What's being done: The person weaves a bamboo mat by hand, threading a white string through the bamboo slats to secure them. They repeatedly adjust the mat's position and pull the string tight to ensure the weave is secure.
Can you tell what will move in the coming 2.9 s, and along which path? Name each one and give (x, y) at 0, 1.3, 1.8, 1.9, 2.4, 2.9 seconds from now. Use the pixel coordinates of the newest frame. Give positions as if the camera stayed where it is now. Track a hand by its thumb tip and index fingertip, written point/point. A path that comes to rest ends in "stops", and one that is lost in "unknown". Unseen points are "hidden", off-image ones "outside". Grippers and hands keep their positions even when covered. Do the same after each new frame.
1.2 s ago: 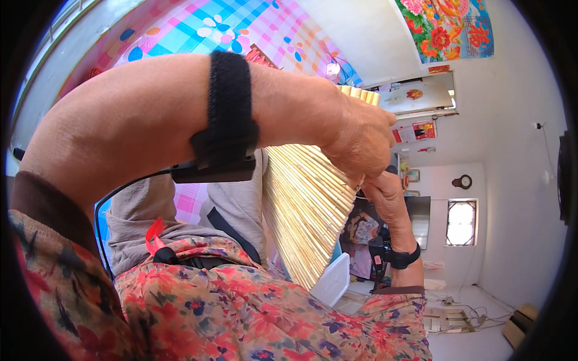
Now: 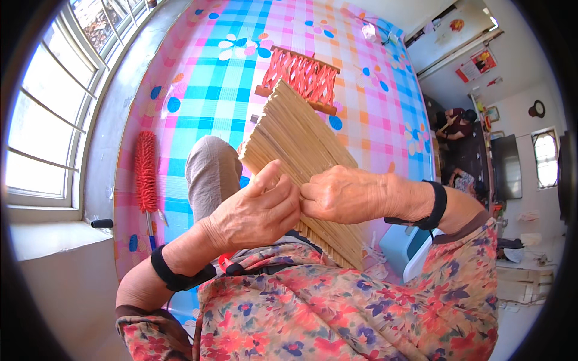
bamboo slat mat: (305, 162) (310, 172) (309, 170) (307, 169) (301, 173) (306, 177)
white string with needle: hidden (324, 216) (328, 196) (329, 192) (323, 190) (311, 193)
left hand: (282, 214)/(289, 203) (291, 219)/(301, 209) (290, 223)/(300, 215) (288, 228)/(297, 219) (267, 216)/(275, 213) (242, 237)/(251, 228)
right hand: (317, 205)/(315, 202) (324, 211)/(329, 205) (319, 227)/(319, 219) (322, 229)/(325, 222) (340, 201)/(336, 201) (305, 224)/(301, 222)

